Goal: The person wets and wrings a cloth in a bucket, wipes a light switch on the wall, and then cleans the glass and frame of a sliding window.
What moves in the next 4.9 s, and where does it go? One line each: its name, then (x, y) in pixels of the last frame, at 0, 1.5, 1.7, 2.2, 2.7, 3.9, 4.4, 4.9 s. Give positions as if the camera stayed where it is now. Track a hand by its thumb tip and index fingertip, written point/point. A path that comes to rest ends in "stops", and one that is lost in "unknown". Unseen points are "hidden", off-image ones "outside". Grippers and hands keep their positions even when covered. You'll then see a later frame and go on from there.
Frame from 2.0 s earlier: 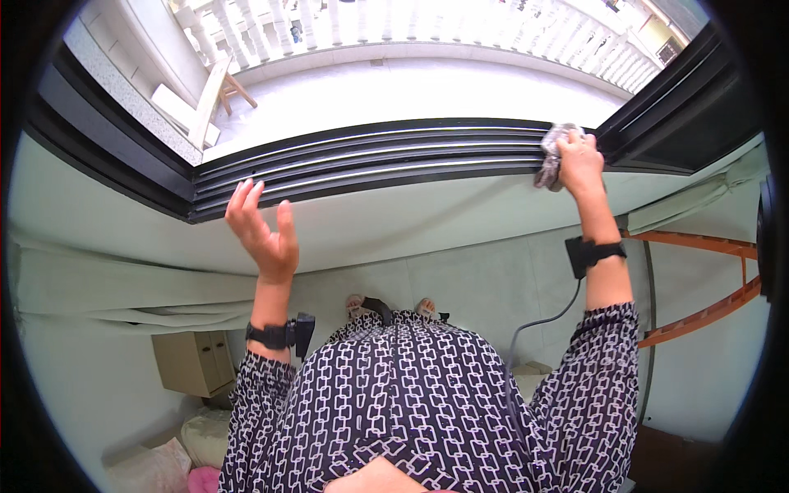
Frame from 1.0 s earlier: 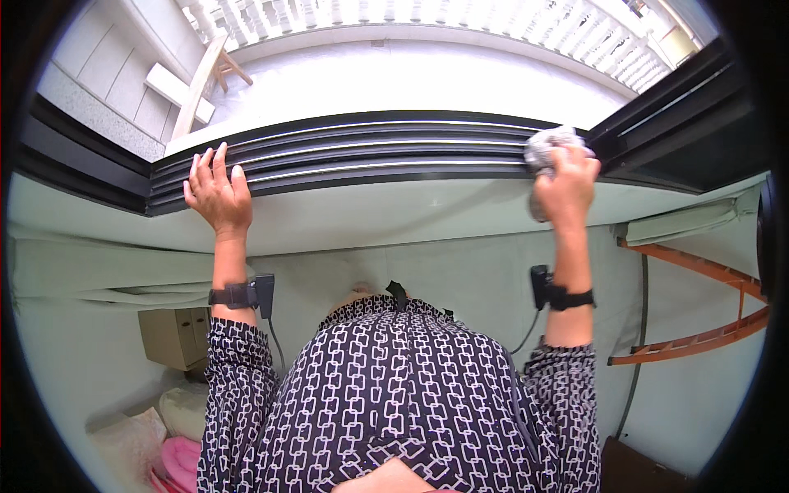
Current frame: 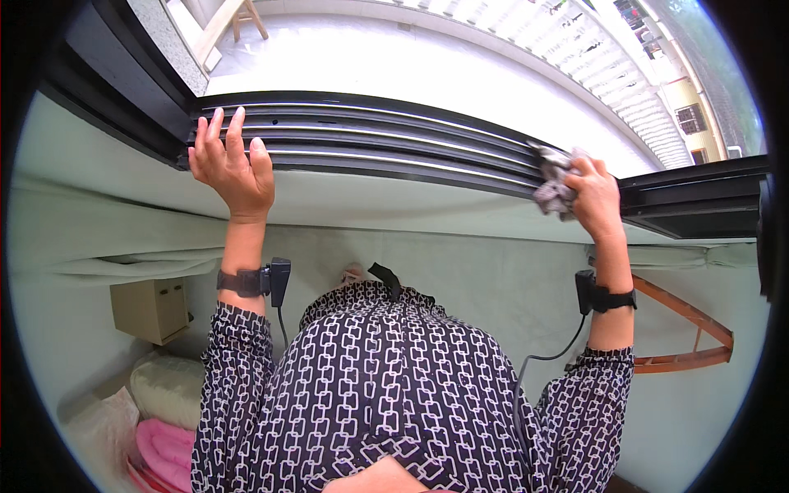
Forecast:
gray and pink cleaning cloth: (556, 181) (542, 145) (489, 122) (570, 128) (605, 278) (604, 275) (597, 302) (611, 311)
black-framed sliding window pane: (709, 200) (709, 200) (709, 200) (709, 200) hidden hidden hidden outside
left hand: (253, 136)/(241, 105) (214, 166)/(183, 134) (177, 174)/(151, 148) (218, 110)/(191, 84) (704, 141)/(738, 104) unknown
right hand: (575, 190)/(567, 181) (552, 161)/(542, 150) (478, 153)/(472, 147) (569, 157)/(563, 151) (615, 277)/(615, 268) (611, 286)/(618, 269) (604, 308)/(612, 296) (617, 317)/(624, 305)

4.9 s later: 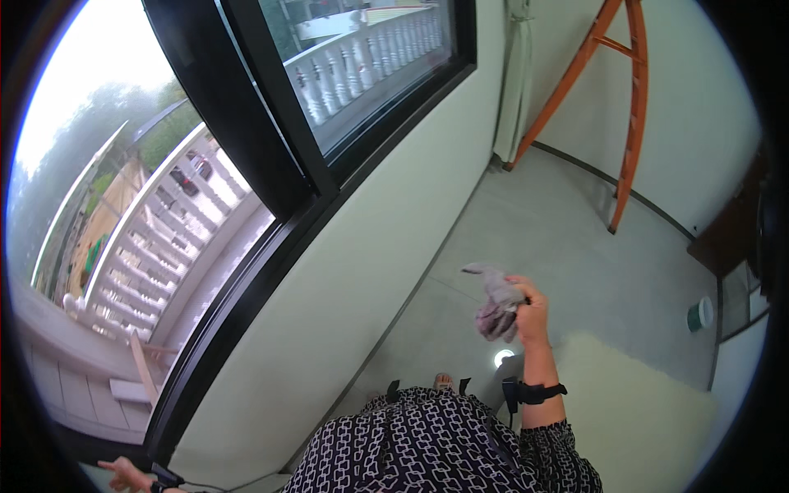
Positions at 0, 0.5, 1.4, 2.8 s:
gray and pink cleaning cloth: (497, 303) (447, 227) (238, 254) (79, 314)
black-framed sliding window pane: (142, 234) (71, 407) stops
right hand: (512, 297)/(503, 287) (475, 187)/(457, 176) (240, 271)/(231, 259) (115, 350)/(95, 346)

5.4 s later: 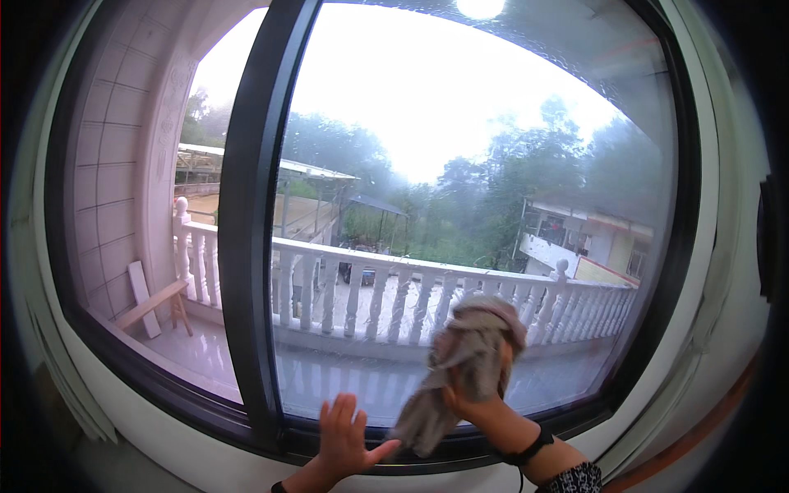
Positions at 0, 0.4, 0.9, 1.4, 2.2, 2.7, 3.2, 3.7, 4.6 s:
gray and pink cleaning cloth: (466, 360) (297, 374) (252, 193) (429, 8) (414, 307) (556, 84) (579, 348) (541, 234) (511, 317)
left hand: (387, 440)/(353, 405) (339, 398)/(312, 362) (296, 402)/(276, 360) (288, 403)/(272, 364) (383, 424)/(342, 382) (369, 429)/(316, 387) (385, 425)/(339, 386) (400, 426)/(356, 387) (385, 424)/(334, 383)
right hand: (440, 379)/(439, 352) (324, 434)/(299, 395) (285, 216)/(259, 190) outside (429, 361)/(435, 313) (567, 72)/(580, 55) (549, 363)/(577, 333) (516, 266)/(530, 208) (501, 334)/(529, 286)

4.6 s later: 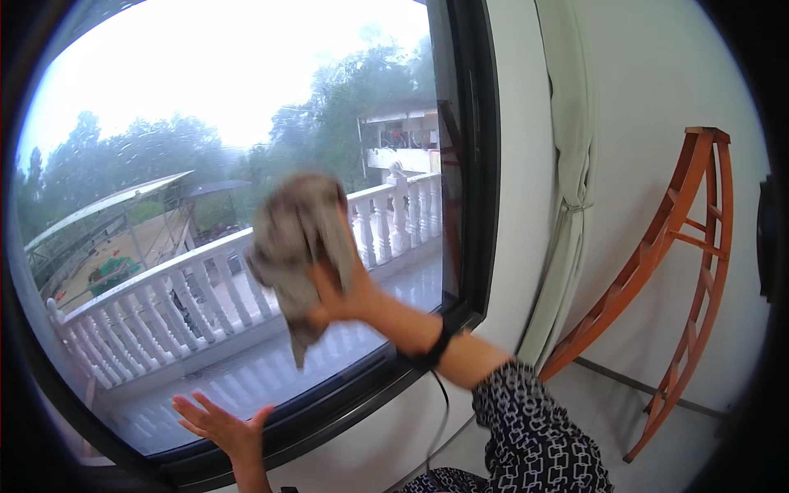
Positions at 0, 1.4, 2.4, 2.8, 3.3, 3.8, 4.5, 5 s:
gray and pink cleaning cloth: (300, 253) outside (451, 105) (487, 75) (480, 175) (442, 323) (452, 331) (454, 349)
left hand: (269, 403)/(194, 390) (260, 417)/(183, 401) (257, 422)/(181, 408) (249, 415)/(181, 400) (236, 421)/(171, 414) (250, 407)/(187, 400) (258, 452)/(206, 449) (286, 437)/(231, 432)
right hand: (301, 275)/(303, 212) outside (443, 117)/(446, 92) (484, 70)/(483, 30) (488, 174)/(477, 143) (429, 346)/(440, 317) (434, 346)/(450, 321) (459, 362)/(458, 336)

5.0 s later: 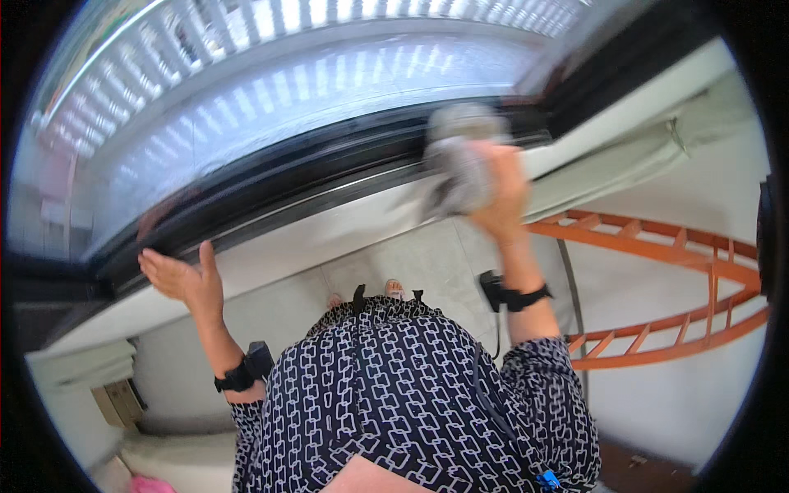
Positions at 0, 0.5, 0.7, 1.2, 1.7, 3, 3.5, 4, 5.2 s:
gray and pink cleaning cloth: (459, 158) (425, 169) (288, 206) (454, 139) (592, 160) (301, 218) (337, 240) (310, 192) (423, 174)
left hand: (207, 237)/(146, 246) (231, 239)/(139, 244) (242, 221)/(151, 213) (250, 209)/(182, 182) (235, 229)/(162, 217) (262, 239)/(199, 202) (261, 250)/(268, 223) (170, 211)/(238, 160) (281, 257)/(314, 216)
right hand: (458, 179)/(474, 143) (428, 191)/(427, 152) (313, 239)/(297, 199) (459, 160)/(455, 132) (637, 157)/(624, 143) (334, 239)/(316, 193) (397, 230)/(345, 186) (449, 201)/(412, 171) (555, 95)/(557, 84)

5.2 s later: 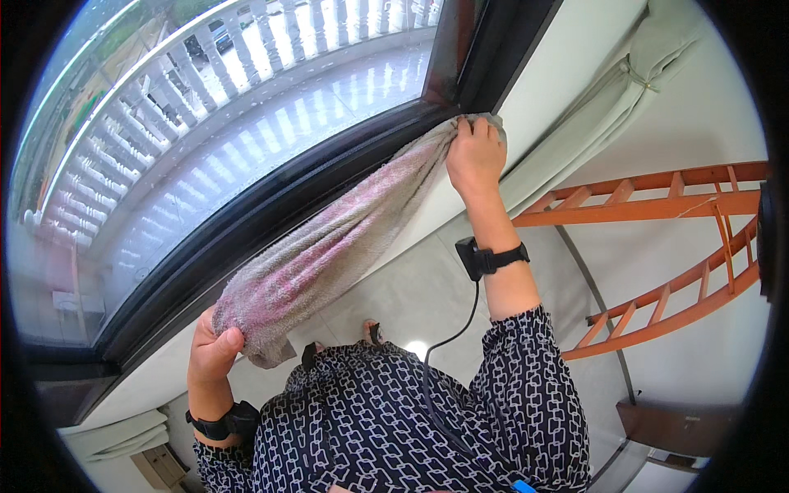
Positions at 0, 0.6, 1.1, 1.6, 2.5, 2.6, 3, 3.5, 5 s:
gray and pink cleaning cloth: (339, 240) (281, 277) (305, 254) (346, 272) (320, 275) (325, 263) (318, 257) (319, 261) (220, 379)
left hand: (230, 330)/(254, 293) (178, 338)/(190, 301) (203, 342)/(221, 296) (270, 369)/(285, 342) (248, 350)/(269, 325) (228, 350)/(250, 318) (211, 345)/(229, 293) (218, 320)/(239, 291) (178, 420)/(185, 382)
right hand: (462, 130)/(464, 119) (404, 173)/(395, 160) (446, 142)/(454, 135) (485, 147)/(487, 132) (442, 175)/(441, 157) (472, 164)/(473, 140) (455, 150)/(464, 128) (454, 142)/(468, 139) (275, 307)/(275, 274)

